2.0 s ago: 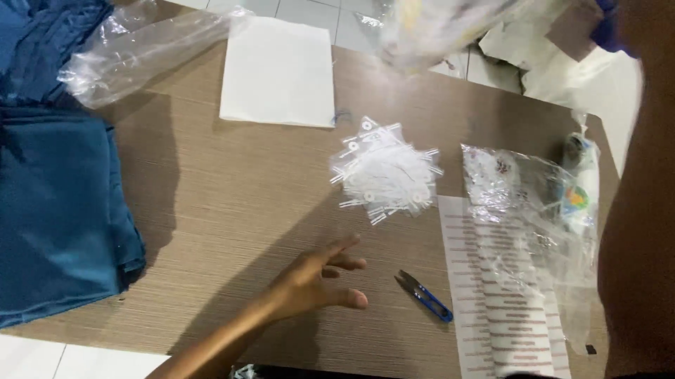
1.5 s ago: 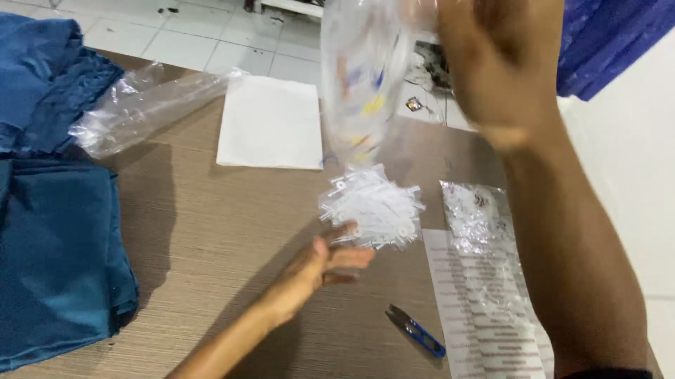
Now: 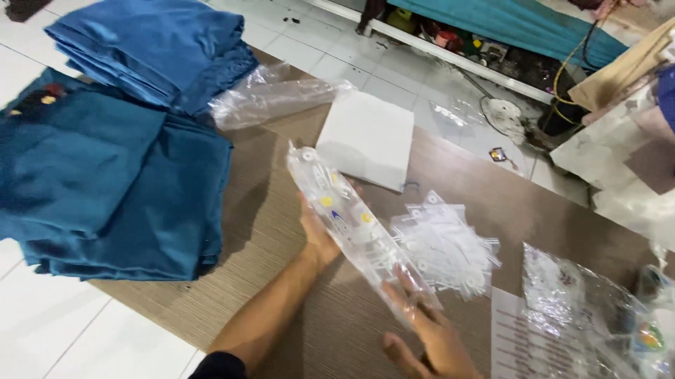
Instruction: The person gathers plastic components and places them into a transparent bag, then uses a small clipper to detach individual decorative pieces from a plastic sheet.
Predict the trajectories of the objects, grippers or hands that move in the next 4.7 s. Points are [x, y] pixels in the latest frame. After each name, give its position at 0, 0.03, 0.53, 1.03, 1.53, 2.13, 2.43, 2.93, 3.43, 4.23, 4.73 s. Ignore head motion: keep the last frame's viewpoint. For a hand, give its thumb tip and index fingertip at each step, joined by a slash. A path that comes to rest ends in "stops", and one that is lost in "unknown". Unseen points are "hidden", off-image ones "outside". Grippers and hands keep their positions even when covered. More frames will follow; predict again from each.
long transparent bag of printed labels: [356, 226] [357, 228] [350, 229] [344, 222] [355, 228] [355, 225] [337, 211] [331, 259] [330, 273] stops
left hand: [296, 193]/[349, 183] [296, 196]/[351, 185] [305, 211]/[369, 207] [327, 213]/[377, 218] [341, 232]/[391, 242] [357, 229]/[391, 240] [361, 212]/[382, 226] [340, 240]/[348, 280] [366, 258]/[348, 263] [447, 239]/[457, 213] [440, 231]/[450, 204]
right hand: [384, 336]/[385, 283] [378, 340]/[379, 285] [347, 324]/[362, 276] [359, 346]/[375, 287] [361, 323]/[378, 268] [350, 320]/[377, 272] [361, 332]/[376, 278] [429, 271]/[451, 222] [433, 281]/[448, 218] [437, 290]/[459, 219] [431, 268]/[456, 216]

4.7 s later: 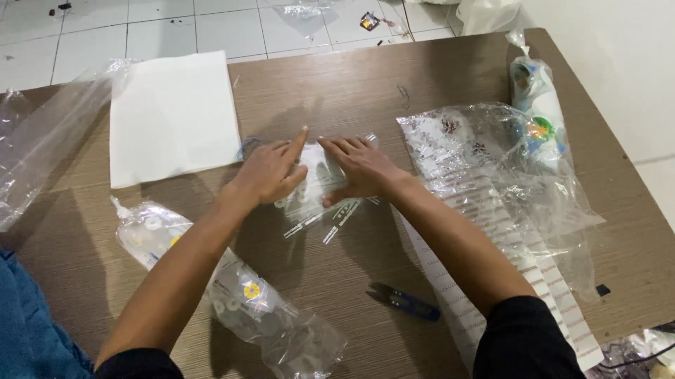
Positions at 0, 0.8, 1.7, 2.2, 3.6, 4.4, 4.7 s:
pile of small clear printed labels: [322, 187] [322, 190] [329, 194] [332, 195] [334, 204] [336, 207] [330, 210]
left hand: [309, 169]/[305, 132] [324, 220]/[314, 160] [336, 238]/[318, 142] [342, 237]/[322, 145] [333, 222]/[319, 180] [329, 219]/[321, 182] [319, 208]/[320, 188]
right hand: [320, 213]/[318, 141] [325, 218]/[322, 153] [347, 235]/[312, 154] [346, 226]/[320, 163] [349, 236]/[322, 160] [344, 210]/[333, 184] [343, 198]/[336, 182]

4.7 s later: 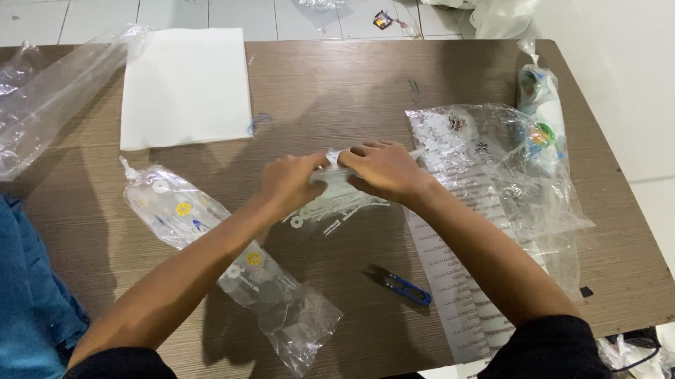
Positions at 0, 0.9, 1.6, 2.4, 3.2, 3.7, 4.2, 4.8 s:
pile of small clear printed labels: [335, 192] [327, 181] [334, 189] stops
bundle of clear labels with yellow logos: hidden hidden hidden [287, 124] [268, 150] [305, 204] [395, 314] outside
left hand: [325, 190]/[327, 170] [341, 214]/[335, 208] [330, 217]/[328, 173] [338, 155]/[332, 131] [315, 153]/[315, 149] [305, 239]/[312, 194] [322, 337]/[289, 330] [302, 350]/[301, 347]
right hand: [350, 180]/[343, 165] [351, 220]/[345, 190] [345, 203]/[349, 191] [307, 169]/[303, 151] [296, 238]/[298, 156] [313, 225]/[306, 211] [397, 361]/[384, 361] outside

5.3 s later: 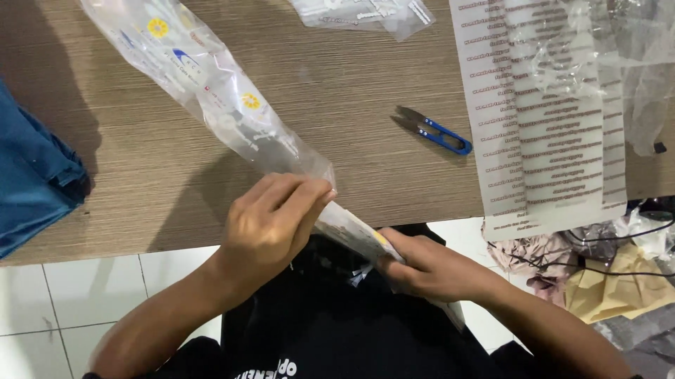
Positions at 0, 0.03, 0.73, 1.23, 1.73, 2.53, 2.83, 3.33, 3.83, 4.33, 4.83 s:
long transparent bag of printed labels: [216, 84] [215, 83] [231, 96] [243, 103] [267, 99] [243, 84] [234, 81] [253, 101] [265, 100] [274, 101] [261, 97]
bundle of clear labels with yellow logos: [369, 242] [369, 242] [375, 217] [340, 216] [352, 200] [354, 195] [353, 177] [323, 150] [322, 150] hidden hidden
left hand: [330, 190]/[324, 191] [330, 190]/[325, 192] [344, 208]/[341, 209] [363, 219]/[362, 213] [297, 201]/[280, 181] [320, 134]/[307, 115] [321, 132]/[315, 114] [332, 149]/[345, 133] [331, 147]/[350, 140] [348, 159]/[352, 138] [346, 163]/[363, 151]
right hand: [381, 262]/[381, 264] [383, 262]/[380, 259] [372, 232]/[367, 244] [350, 237]/[339, 241] [357, 220]/[344, 220] [419, 320]/[427, 194] [386, 229]/[400, 204] [366, 201]/[369, 193] [360, 222]/[369, 186] [380, 210]/[378, 192] [358, 186]/[340, 157]

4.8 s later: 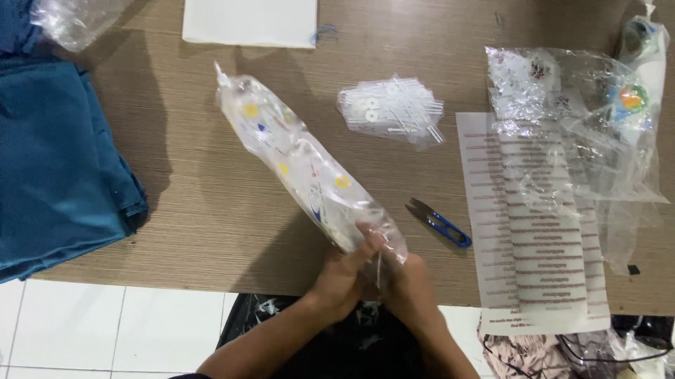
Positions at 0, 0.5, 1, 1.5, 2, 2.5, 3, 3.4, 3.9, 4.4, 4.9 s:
long transparent bag of printed labels: [311, 174] [307, 135] outside outside outside [250, 151] [255, 162] [255, 162] [250, 166] [265, 152] [290, 154]
pile of small clear printed labels: [391, 109] [391, 109] [391, 109] [391, 109] [391, 109] [391, 109] [374, 110] [374, 118] [378, 130] [375, 146] [391, 162]
left hand: [373, 238]/[385, 230] [321, 192]/[378, 151] [357, 329]/[411, 241] [370, 296]/[406, 234] [291, 68]/[361, 83] [281, 125]/[251, 114] [348, 198]/[347, 168] [319, 165]/[307, 129] [292, 133]/[272, 91] [283, 157]/[252, 87] [303, 119]/[270, 54]
right hand: [376, 259]/[366, 232] [410, 169]/[423, 159] outside [361, 17]/[372, 30] [336, 149]/[353, 163] [420, 108]/[428, 81] [386, 147]/[375, 91] [389, 150]/[375, 81] [398, 155]/[385, 95] [392, 161]/[389, 106] [354, 146]/[346, 125]

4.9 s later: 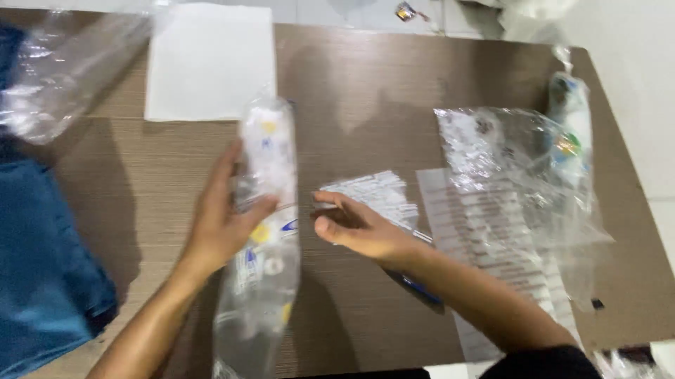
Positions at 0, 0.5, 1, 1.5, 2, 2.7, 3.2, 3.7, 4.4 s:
long transparent bag of printed labels: [262, 237] [139, 225] [128, 212] stops
pile of small clear printed labels: [374, 200] [374, 200] [374, 200] [374, 200] [374, 200] [345, 200] [355, 210] [363, 219] [354, 220]
stack of white sheets: [211, 61] [211, 61] [233, 75] [293, 228] [291, 137] [252, 122] [252, 122] [252, 122] [265, 128]
left hand: [273, 198]/[239, 142] [148, 204]/[102, 164] [145, 214]/[109, 176] [237, 178]/[260, 183] [285, 118]/[307, 81] [327, 191]/[319, 137] [345, 240]/[350, 178] [349, 232]/[367, 183] [300, 185]/[298, 162]
right hand: [322, 226]/[315, 197] [305, 184]/[305, 161] [286, 107]/[273, 104] [336, 296]/[326, 289] [398, 272]/[405, 244] [354, 254]/[354, 181] [368, 249]/[355, 179] [376, 245]/[367, 197] [381, 237]/[375, 211]

